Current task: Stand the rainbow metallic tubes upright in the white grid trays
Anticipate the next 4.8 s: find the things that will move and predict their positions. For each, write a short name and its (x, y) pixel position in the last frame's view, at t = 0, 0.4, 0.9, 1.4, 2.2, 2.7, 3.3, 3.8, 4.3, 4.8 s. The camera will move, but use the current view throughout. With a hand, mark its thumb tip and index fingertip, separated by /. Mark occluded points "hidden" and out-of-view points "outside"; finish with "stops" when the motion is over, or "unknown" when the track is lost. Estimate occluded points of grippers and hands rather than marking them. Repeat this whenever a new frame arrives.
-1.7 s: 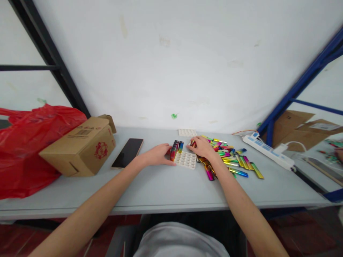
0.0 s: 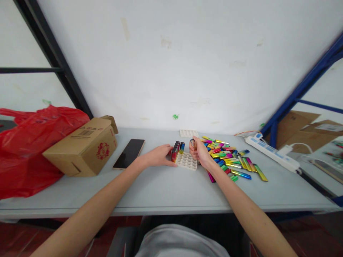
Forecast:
silver and gold metallic lighter: (193, 143) (193, 144) (192, 144) (182, 150) stops
magenta and gold metallic lighter: hidden hidden hidden hidden hidden (206, 141) (205, 138) (195, 143) (197, 146) (196, 147)
right hand: (191, 137)/(194, 149) (191, 137)/(194, 150) (191, 138)/(187, 145) (181, 148)/(186, 154) (180, 149)/(185, 152) (207, 141)/(203, 138) (205, 134)/(205, 133) (193, 136)/(192, 144) (195, 139)/(198, 151) (194, 140)/(196, 151)

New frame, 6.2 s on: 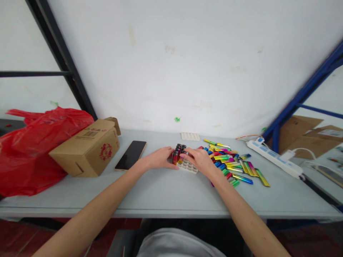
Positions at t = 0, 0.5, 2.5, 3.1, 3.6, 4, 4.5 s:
green and gold metallic lighter: (209, 142) (209, 142) (202, 145) (198, 148) (197, 147) (187, 155) (181, 159)
right hand: (181, 154)/(183, 156) (180, 154)/(189, 159) (200, 136)/(203, 149) (197, 139)/(198, 152) (198, 137)/(192, 150) (187, 147)/(188, 150) (180, 157)/(185, 159)

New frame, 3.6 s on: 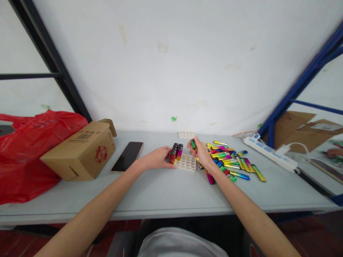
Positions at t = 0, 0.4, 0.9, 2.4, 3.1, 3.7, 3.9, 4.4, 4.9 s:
green and gold metallic lighter: (193, 146) (184, 154) (179, 158) (179, 157) (179, 157) (179, 157) (179, 157) (179, 157) hidden
silver and gold metallic lighter: (220, 143) (220, 143) (220, 143) (215, 134) (205, 139) (194, 145) (195, 145) (191, 143) (180, 159)
right hand: (194, 136)/(189, 149) (183, 146)/(185, 149) (177, 157)/(182, 158) (213, 134)/(214, 136) unknown

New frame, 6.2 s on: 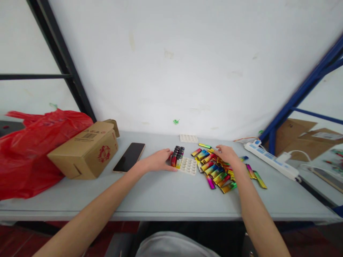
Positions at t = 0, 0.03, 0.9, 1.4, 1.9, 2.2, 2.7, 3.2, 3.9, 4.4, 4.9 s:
magenta and gold metallic lighter: hidden hidden (215, 151) (215, 150) (209, 143) (202, 144) (200, 149) (199, 150) (191, 153) (187, 153) (186, 154)
right hand: (215, 151)/(215, 147) (215, 151)/(215, 148) (216, 152)/(215, 151) (216, 150)/(215, 150) (204, 139)/(206, 146) (196, 141)/(198, 150) (193, 146)/(198, 154) (192, 148)/(196, 156) (188, 148)/(193, 155) (184, 155)/(186, 156) (208, 146)/(205, 141)

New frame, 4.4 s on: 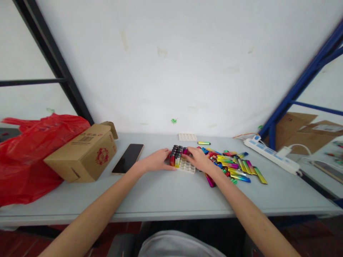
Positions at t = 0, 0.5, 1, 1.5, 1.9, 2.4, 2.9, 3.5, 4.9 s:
green and gold metallic lighter: (204, 143) (204, 143) (208, 144) (200, 140) (195, 141) (197, 147) (196, 148) (189, 156) (184, 155)
right hand: (183, 155)/(185, 156) (208, 144)/(204, 139) (209, 145)/(207, 143) (197, 138)/(200, 143) (192, 140)/(192, 146) (195, 142)/(198, 153) (195, 139)/(195, 153) (187, 149)/(190, 153) (197, 152)/(196, 152)

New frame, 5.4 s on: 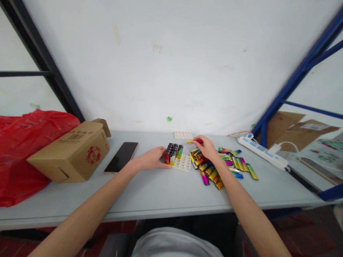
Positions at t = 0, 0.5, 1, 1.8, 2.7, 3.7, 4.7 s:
red and gold metallic lighter: (195, 142) (196, 141) (196, 143) (193, 147) (187, 152) (179, 157) (179, 156)
right hand: (193, 142)/(194, 142) (196, 134)/(194, 140) (194, 133)/(194, 147) (191, 139)/(194, 151) (182, 147)/(185, 150) (179, 153)/(187, 157) (200, 136)/(201, 135)

